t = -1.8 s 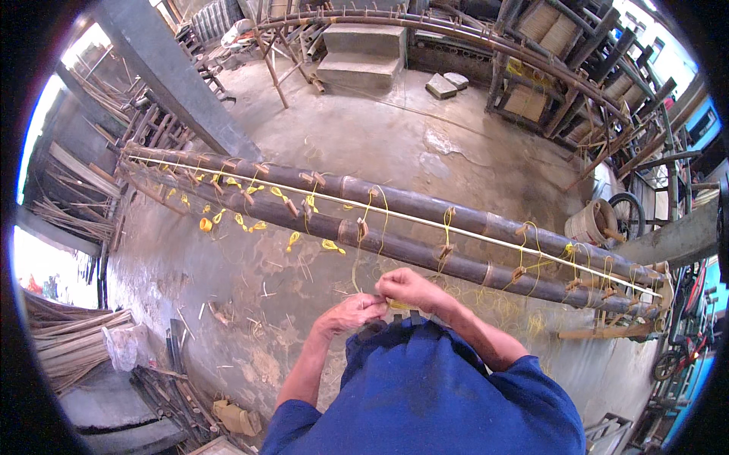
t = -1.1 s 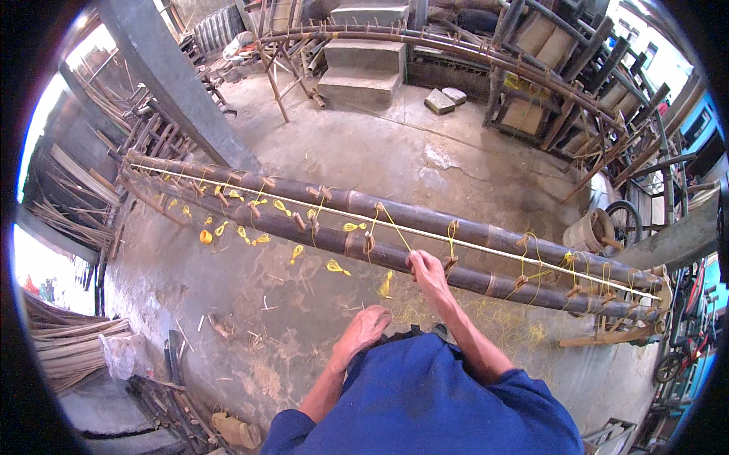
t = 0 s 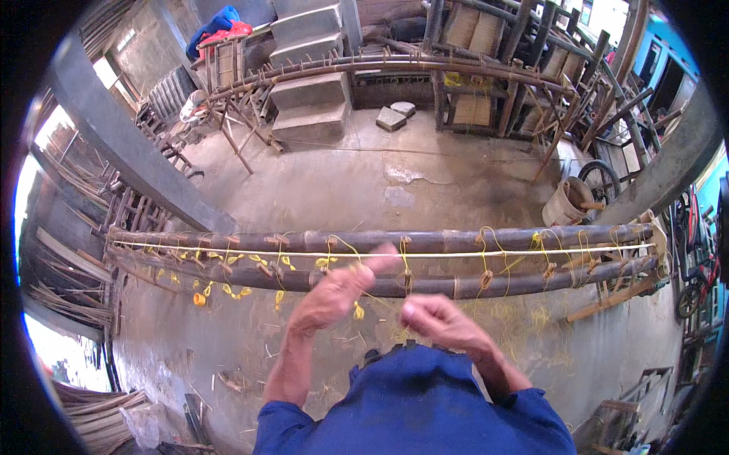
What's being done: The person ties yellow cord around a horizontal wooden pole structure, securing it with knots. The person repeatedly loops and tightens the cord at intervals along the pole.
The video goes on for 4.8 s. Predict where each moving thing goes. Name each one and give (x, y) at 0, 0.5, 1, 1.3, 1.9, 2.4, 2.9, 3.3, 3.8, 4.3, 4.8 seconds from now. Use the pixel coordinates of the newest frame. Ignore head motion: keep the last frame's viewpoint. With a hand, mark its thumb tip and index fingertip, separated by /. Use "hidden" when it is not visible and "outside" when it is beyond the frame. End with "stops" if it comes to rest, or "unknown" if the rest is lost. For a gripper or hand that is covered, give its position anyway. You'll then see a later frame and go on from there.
yellow cord bundle: (370, 291) (384, 301) (341, 256) (350, 279) (359, 286) (341, 273) (352, 285) (339, 275) (349, 289) (350, 303) (366, 287)
left hand: (387, 298)/(403, 306) (382, 296)/(402, 293) (362, 267)/(385, 250) (370, 268)/(388, 244) (372, 271)/(400, 260) (366, 281)/(384, 261) (370, 290)/(380, 262) (349, 266)/(368, 254) (366, 290)/(381, 303) (364, 309)/(385, 326) (366, 275)/(360, 241)
right hand: (409, 301)/(409, 320) (405, 273)/(401, 292) (397, 294)/(397, 314) (393, 301)/(393, 317) (396, 290)/(394, 305) (388, 299)/(386, 314) (397, 275)/(398, 295) (409, 281)/(405, 282) (382, 289)/(367, 274) (367, 308)/(348, 285) (383, 283)/(380, 276)

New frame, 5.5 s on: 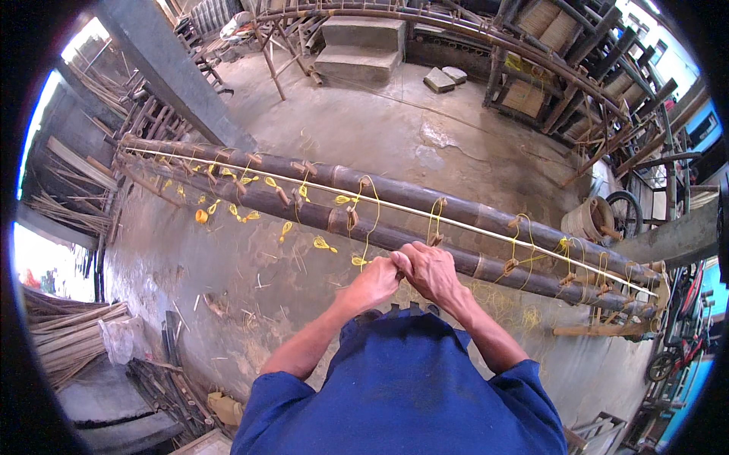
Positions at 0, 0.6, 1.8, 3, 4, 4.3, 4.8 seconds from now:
yellow cord bundle: (387, 262) (383, 275) (366, 227) (357, 236) (386, 47) (402, 187) (402, 187)
yellow cord bundle: (434, 222) (434, 222) (434, 222) (434, 222) (434, 222) (434, 222) (428, 242)
left hand: (401, 276)/(397, 275) (376, 286)/(374, 287) (361, 237)/(361, 247) (360, 252)/(362, 264) (351, 278)/(347, 268) (382, 311)/(382, 304) (418, 339)/(416, 330)
right hand: (395, 259)/(404, 250) (368, 219)/(368, 212) (382, 220)/(381, 230) (375, 267)/(379, 277) (467, 164)/(456, 161) (454, 250)/(454, 246) (427, 256)/(431, 255)

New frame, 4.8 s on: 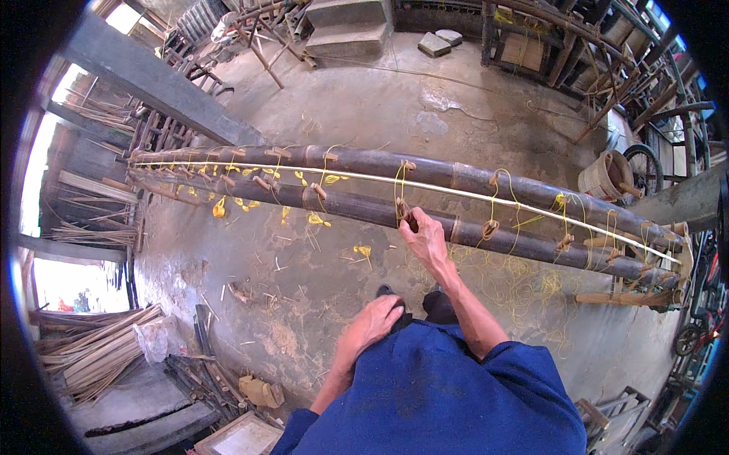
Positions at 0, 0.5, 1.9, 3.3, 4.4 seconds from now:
yellow cord bundle: (401, 208) (406, 225) (464, 304) (397, 258) (358, 245)
left hand: (400, 310)/(400, 300) (394, 334)/(396, 324) (458, 297)/(467, 255) (428, 266)/(445, 236) (403, 247)/(411, 205)
right hand: (404, 223)/(410, 221) (415, 234)/(420, 233) (483, 237)/(478, 256) (446, 244)/(450, 264) (435, 268)/(440, 284)

